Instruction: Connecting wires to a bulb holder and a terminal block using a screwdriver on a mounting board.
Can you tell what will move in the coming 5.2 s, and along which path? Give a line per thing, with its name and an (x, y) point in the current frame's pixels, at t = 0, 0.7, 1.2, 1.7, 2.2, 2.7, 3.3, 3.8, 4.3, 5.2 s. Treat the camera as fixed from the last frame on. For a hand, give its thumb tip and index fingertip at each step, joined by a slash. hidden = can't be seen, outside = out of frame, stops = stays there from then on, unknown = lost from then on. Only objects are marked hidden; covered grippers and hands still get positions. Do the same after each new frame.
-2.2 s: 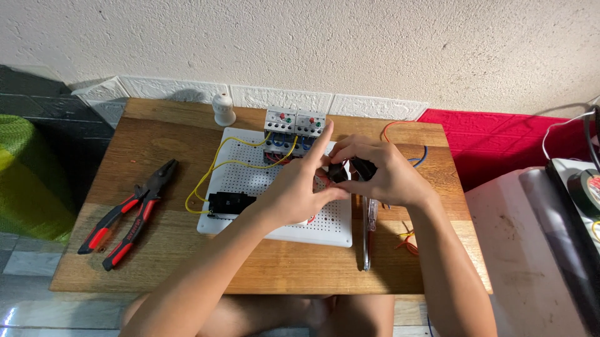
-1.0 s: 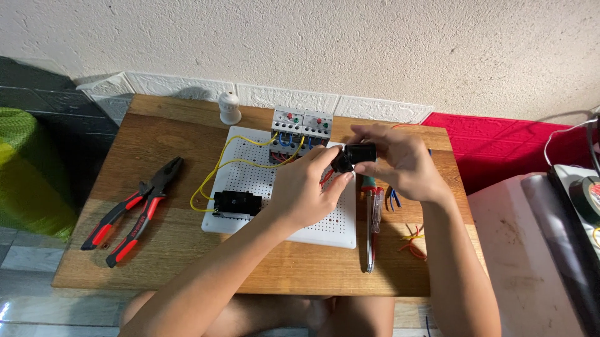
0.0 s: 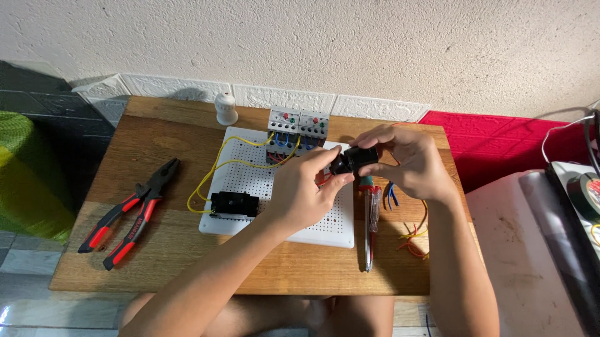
left hand: (349, 174)/(343, 153) (346, 173)/(342, 153) (337, 179)/(340, 157) (342, 175)/(342, 152) (345, 179)/(335, 129) (347, 177)/(342, 132) (344, 182)/(347, 131) (341, 178)/(345, 135) (346, 175)/(342, 137) (346, 175)/(345, 135)
right hand: (360, 173)/(361, 146) (357, 179)/(353, 159) (354, 176)/(351, 153) (353, 172)/(349, 151) (354, 169)/(349, 150) (350, 163)/(347, 150) (348, 162)/(345, 154) (343, 162)/(340, 151) (350, 156)/(344, 145) (354, 150)/(349, 145)

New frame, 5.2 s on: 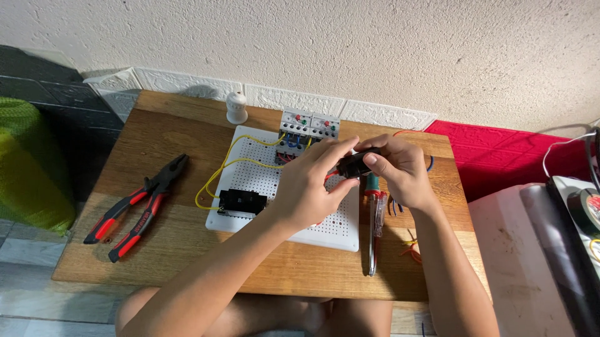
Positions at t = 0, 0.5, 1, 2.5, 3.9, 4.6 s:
left hand: (356, 178)/(357, 139) (359, 173)/(356, 141) (362, 175)/(354, 141) (357, 175)/(357, 140) (355, 170)/(368, 148) (360, 171)/(357, 146)

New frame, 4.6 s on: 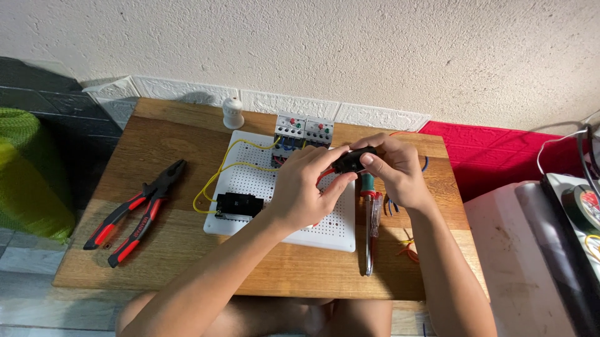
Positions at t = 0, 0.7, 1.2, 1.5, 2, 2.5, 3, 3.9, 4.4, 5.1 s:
black bulb holder: (353, 160) (365, 188) (356, 202) (356, 204) (357, 204) stops
green-handled screwdriver: (368, 203) (368, 203) (368, 203) (368, 203) (371, 196) (389, 181) (408, 206) (348, 209) (338, 207) (351, 204)
left hand: (354, 173)/(351, 148) (355, 195)/(367, 174) (340, 207)/(346, 196) (336, 206)/(344, 195) (358, 207)/(353, 193) (356, 200)/(358, 188) (372, 204)/(356, 146) (343, 185)/(345, 137) stops
right hand: (360, 155)/(352, 150) (373, 143)/(368, 144) (371, 151)/(375, 145) (369, 155)/(380, 146) (358, 168)/(375, 149) (381, 138)/(391, 125) (366, 153)/(372, 126) (402, 184)/(403, 168) (400, 191)/(396, 175) (402, 172)/(405, 163)

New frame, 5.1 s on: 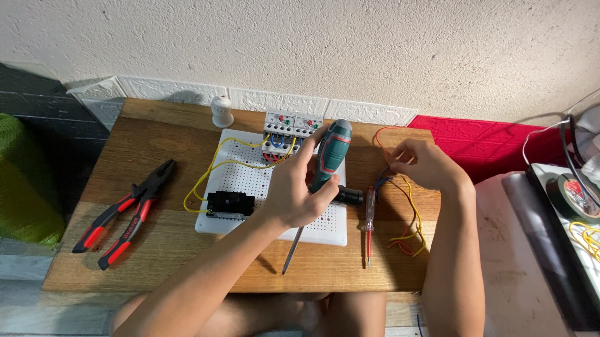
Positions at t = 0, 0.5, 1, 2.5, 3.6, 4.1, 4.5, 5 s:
green-handled screwdriver: (316, 187) (316, 187) (317, 187) (328, 211) (328, 210) (317, 192) (332, 198) (318, 196)
loose yellow wire: (413, 208) (413, 208) (413, 208) (413, 208) (411, 224) (434, 212) (375, 183) (347, 168)
left hand: (333, 179)/(330, 129) (335, 179)/(330, 129) (336, 181)/(332, 130) (348, 212)/(361, 158) (350, 206)/(357, 152) (342, 174)/(337, 183) (346, 196)/(338, 210) (336, 172)/(355, 193)
right hand: (392, 165)/(394, 156) (409, 155)/(409, 141) (401, 167)/(404, 147) (383, 186)/(381, 166) (409, 187)/(404, 168) (454, 167)/(453, 139) (375, 141)/(385, 130) (379, 132)/(372, 122)

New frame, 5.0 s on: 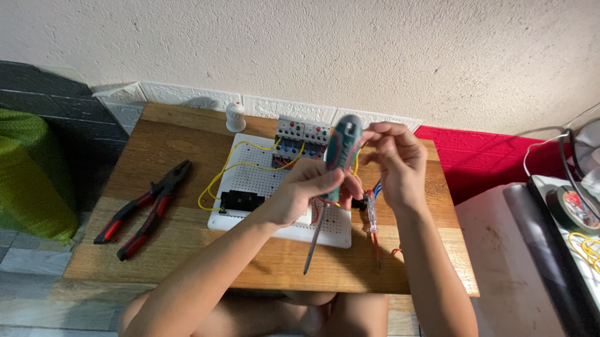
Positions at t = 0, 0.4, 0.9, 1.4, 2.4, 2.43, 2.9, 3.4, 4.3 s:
green-handled screwdriver: (330, 190) (303, 163) (328, 89) (339, 75) (340, 71) (339, 72) (343, 70) (336, 71) (324, 68)
loose yellow wire: (355, 168) (309, 140) (246, 100) (273, 124) (274, 119) (274, 119) (280, 122) (281, 122) (277, 136)
left hand: (345, 173)/(361, 194) (325, 166)/(328, 181) (259, 117)/(263, 103) (269, 122)/(265, 146) (265, 124)/(262, 141) (264, 124)/(263, 140) (272, 124)/(274, 138) (274, 125)/(272, 142) (289, 131)/(280, 144)
right hand: (384, 140)/(377, 130) (298, 133)/(300, 97) (368, 8)/outside (384, 5)/outside (376, 9)/outside (376, 9)/outside (371, 5)/outside (358, 13)/outside (367, 24)/outside

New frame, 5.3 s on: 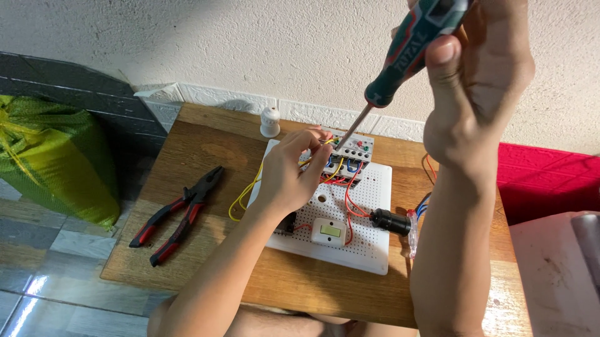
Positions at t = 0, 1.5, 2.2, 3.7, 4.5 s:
right hand: (445, 41)/outside (395, 51)/(438, 8) (388, 63)/(438, 16) (405, 58)/outside (406, 54)/(437, 5)

